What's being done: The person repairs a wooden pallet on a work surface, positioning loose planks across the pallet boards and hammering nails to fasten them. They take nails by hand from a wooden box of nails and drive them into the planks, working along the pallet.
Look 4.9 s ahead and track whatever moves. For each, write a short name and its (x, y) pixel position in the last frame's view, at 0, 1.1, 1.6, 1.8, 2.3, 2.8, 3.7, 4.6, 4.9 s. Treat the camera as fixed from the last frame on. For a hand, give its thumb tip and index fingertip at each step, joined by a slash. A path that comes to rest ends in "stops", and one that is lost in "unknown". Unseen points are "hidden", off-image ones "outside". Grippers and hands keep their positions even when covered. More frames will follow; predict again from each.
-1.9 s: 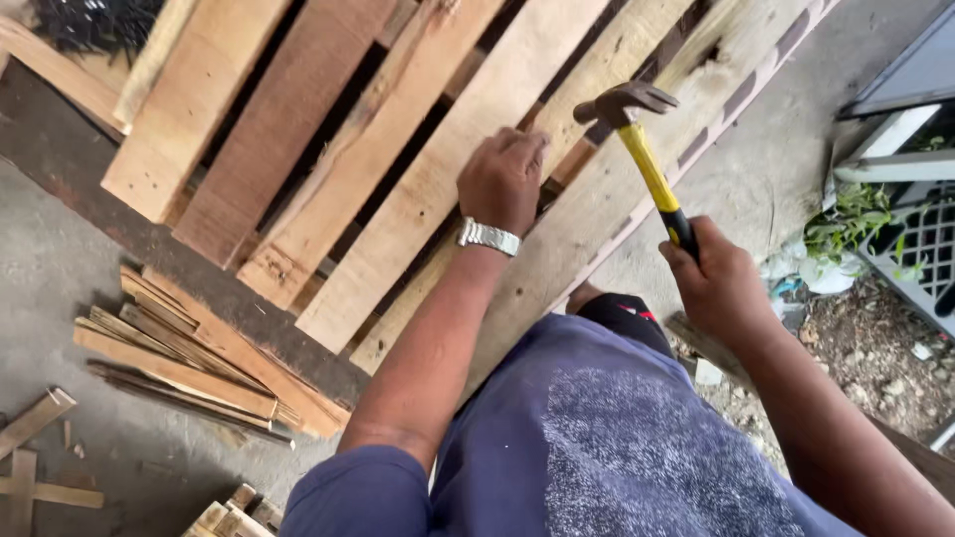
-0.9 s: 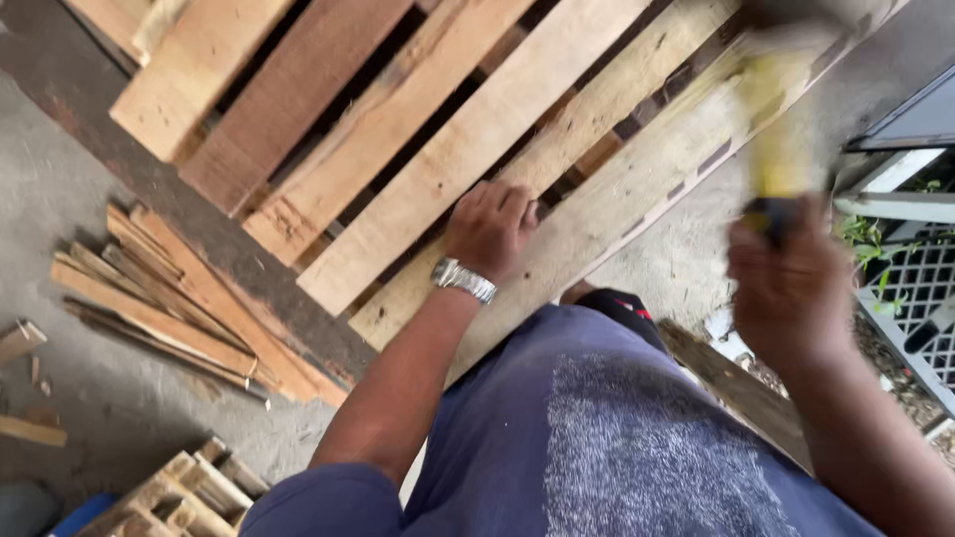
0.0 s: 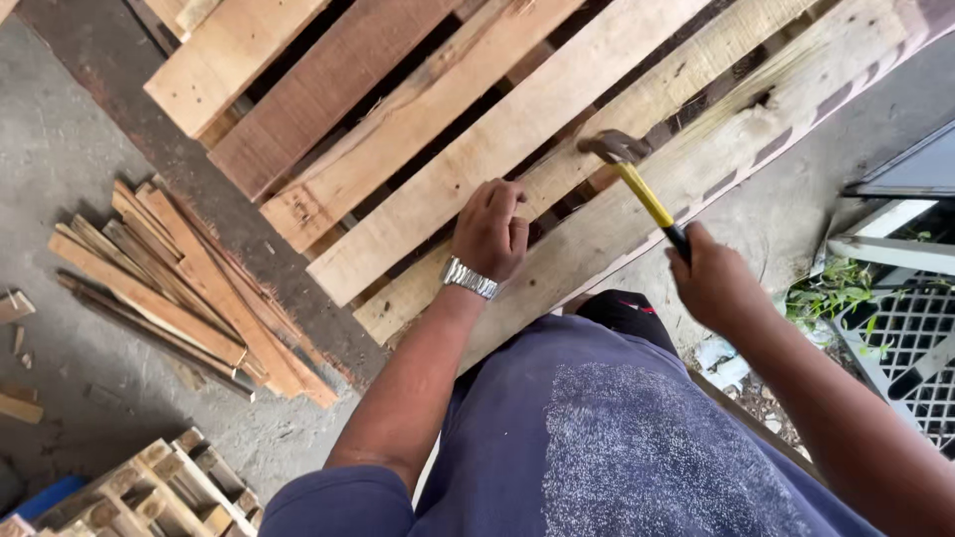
yellow-handled claw hammer: (643, 192) (877, 3) outside outside outside outside outside outside outside
left hand: (512, 215)/(519, 199) outside outside outside outside outside outside outside outside
right hand: (666, 256)/(684, 263) (914, 54)/(928, 55) unknown

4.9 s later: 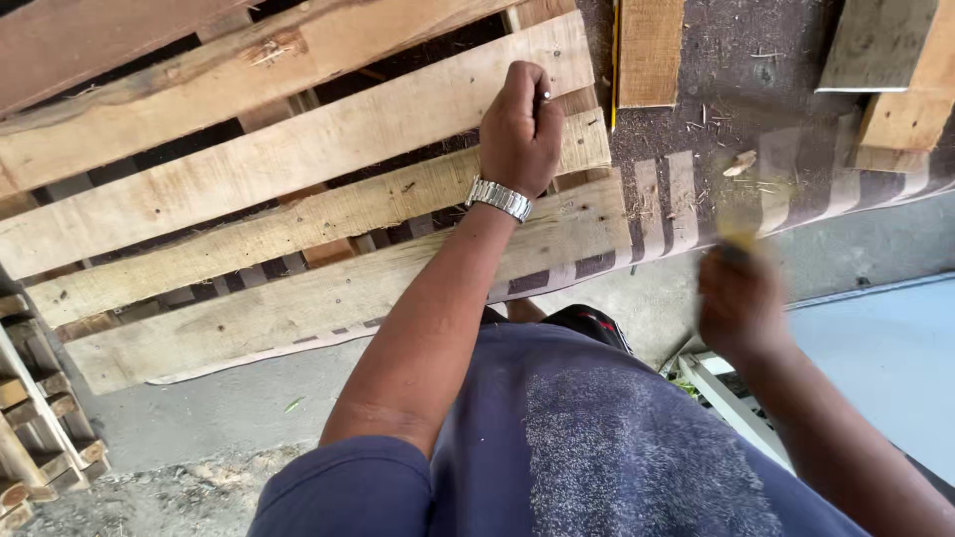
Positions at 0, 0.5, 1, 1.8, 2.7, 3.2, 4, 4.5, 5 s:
yellow-handled claw hammer: (739, 201) (670, 164) (706, 240) (669, 217) (703, 179) (877, 241) (726, 228) (660, 193) (658, 195)
small bunch of dark nails: (542, 95) (536, 92) (523, 100) (557, 161) hidden hidden hidden hidden hidden
left hand: (542, 94)/(542, 95) (534, 94)/(535, 95) (525, 108)/(538, 106) (568, 159)/(566, 158) (529, 183)/(499, 122) (533, 187)/(501, 133) (534, 185)/(503, 134) (529, 187)/(501, 132) (426, 279)/(427, 259)
right hand: (685, 241)/(698, 249) (679, 247)/(695, 251) (697, 311)/(700, 320) (688, 303)/(698, 299) (726, 286)/(736, 280) (749, 270)/(737, 261) (664, 257)/(674, 252) (682, 259)/(699, 252) (655, 264)/(660, 281)

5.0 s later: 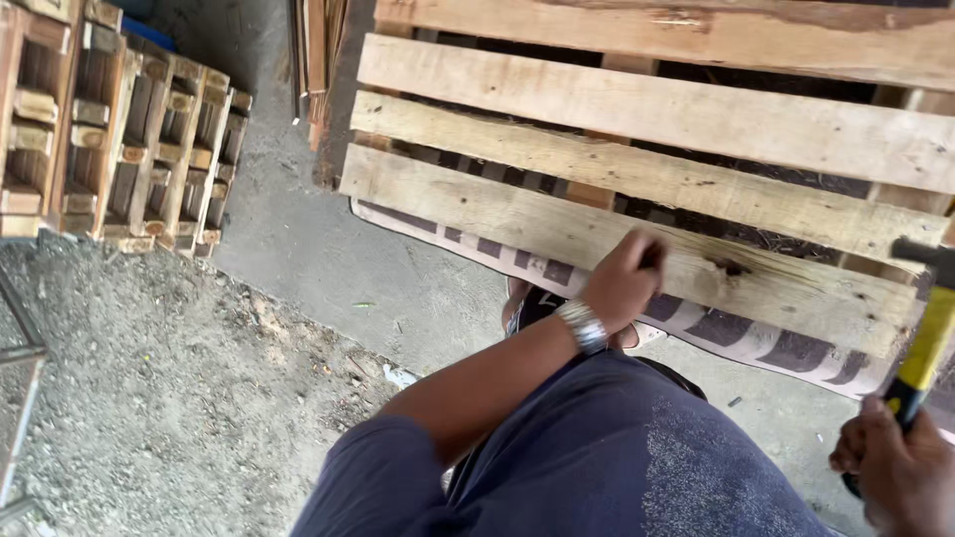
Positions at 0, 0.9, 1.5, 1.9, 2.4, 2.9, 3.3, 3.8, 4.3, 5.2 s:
yellow-handled claw hammer: (925, 343) (484, 185) (414, 139) (419, 155) (432, 141) (390, 33) (407, 96) (400, 147) (427, 190) (560, 235)
left hand: (649, 273)/(659, 257) (355, 145)/(367, 147) (379, 118)/(376, 109) (380, 119)/(374, 110) (384, 126)/(380, 112) (380, 110)/(386, 118) (376, 105)/(384, 114) (379, 107)/(387, 115) (393, 129)/(386, 120) (383, 65)/(373, 69)
right hand: (870, 402)/(864, 420) (475, 238)/(490, 255) (411, 189)/(431, 181) (421, 202)/(437, 207) (433, 201)/(444, 203) (366, 124)/(400, 141) (380, 132)/(405, 153) (367, 172)/(386, 176) (442, 238)/(462, 242) (547, 293)/(556, 307)

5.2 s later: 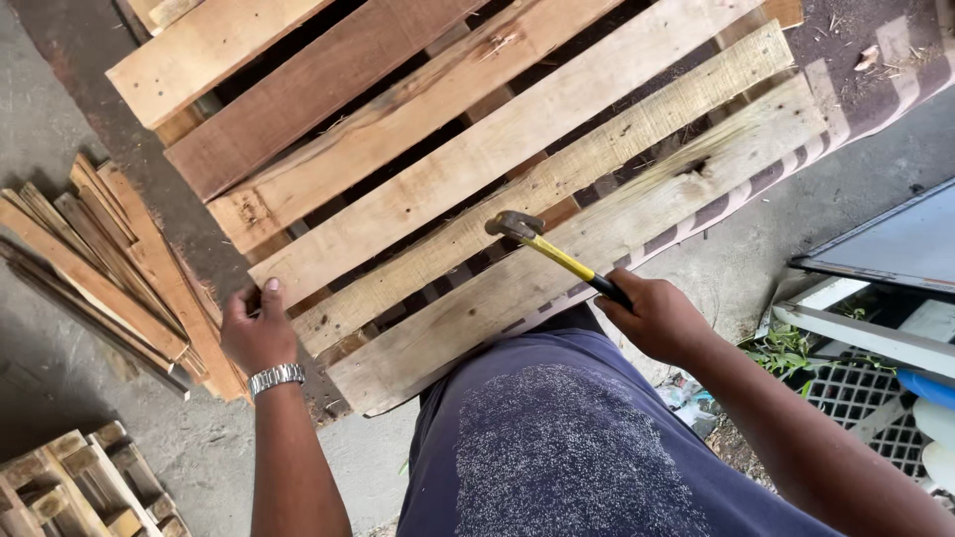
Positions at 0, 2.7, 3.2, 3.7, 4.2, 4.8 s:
yellow-handled claw hammer: (561, 258) (362, 347) (322, 337) (289, 331) (254, 390) (221, 349)
handful of dark nails: hidden hidden outside outside outside (335, 303)
left hand: (276, 281)/(265, 292) outside outside outside outside (331, 313)/(337, 309)
right hand: (603, 306)/(616, 307) (331, 371)/(334, 384) (274, 370)/(275, 384) (228, 345)/(218, 341) (188, 394)/(182, 383) (165, 375)/(185, 379)

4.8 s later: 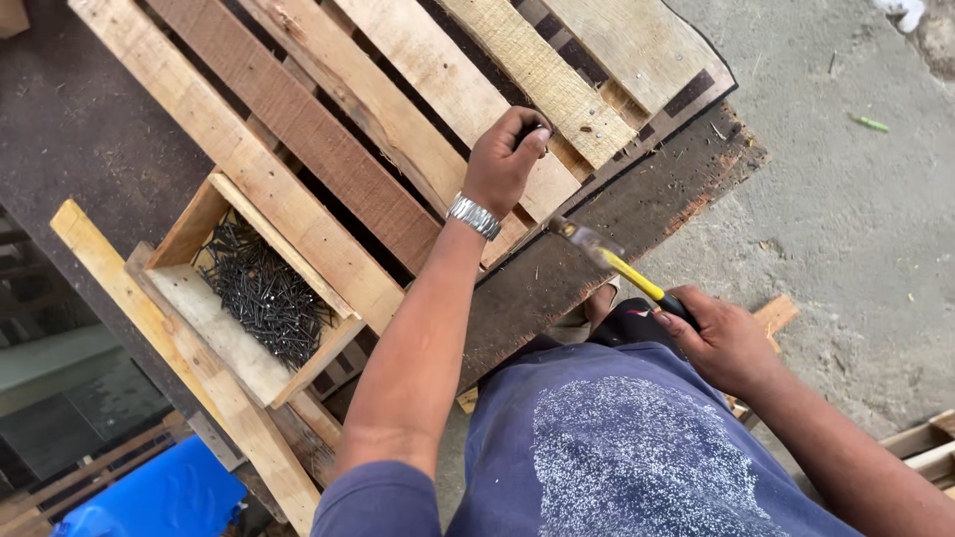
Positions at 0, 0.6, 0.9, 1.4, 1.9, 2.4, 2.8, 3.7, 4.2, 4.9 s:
yellow-handled claw hammer: (627, 272) (635, 247) (593, 280) (585, 276) (653, 246) (643, 201) (608, 202) (629, 245) (847, 171) (793, 131)
handful of dark nails: (534, 131) (515, 153) (484, 214) (492, 177) (538, 169) (533, 157) (531, 160) hidden hidden hidden
left hand: (544, 129)/(545, 133) (529, 156)/(528, 158) (486, 216)/(495, 197) (514, 175)/(516, 177) (550, 172)/(546, 159) (548, 162)/(545, 153) (545, 166)/(544, 153) (510, 166)/(474, 159) (507, 162)/(472, 139) (507, 165)/(468, 139)
right hand: (660, 319)/(670, 308) (658, 299)/(673, 305) (644, 319)/(652, 298) (640, 320)/(648, 295) (675, 304)/(688, 290) (675, 275)/(687, 255) (649, 269)/(663, 260) (666, 302)/(683, 299) (748, 249)/(743, 239) (722, 215)/(720, 216)

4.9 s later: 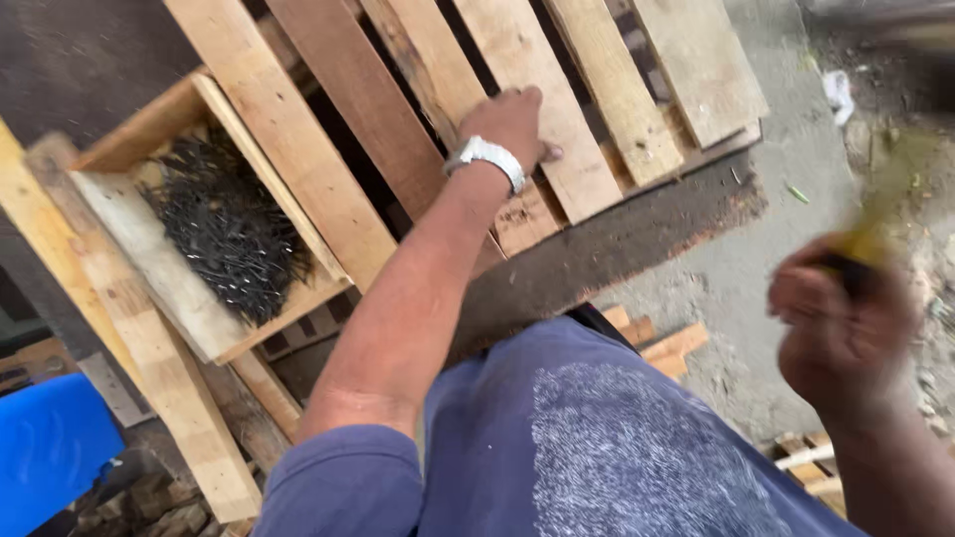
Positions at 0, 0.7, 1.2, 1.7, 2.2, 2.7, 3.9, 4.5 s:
yellow-handled claw hammer: (888, 201) (646, 219) (625, 276) (613, 286) (618, 278) (625, 258) (603, 275) (604, 299)
handful of dark nails: hidden hidden hidden hidden hidden (382, 296) (438, 251) (503, 230)
left hand: (564, 156)/(527, 118) (526, 132)/(510, 120) (492, 255)/(493, 247) (497, 287)/(470, 217) (494, 256)/(466, 223) (382, 290)/(388, 286) (455, 256)/(452, 247) (512, 237)/(511, 226)
right hand: (800, 259)/(786, 258) (661, 291)/(674, 298) (650, 330)/(662, 331) (638, 336)/(652, 333) (641, 332)/(651, 324) (643, 319)/(655, 325) (614, 335)/(622, 345) (596, 363)/(595, 372)

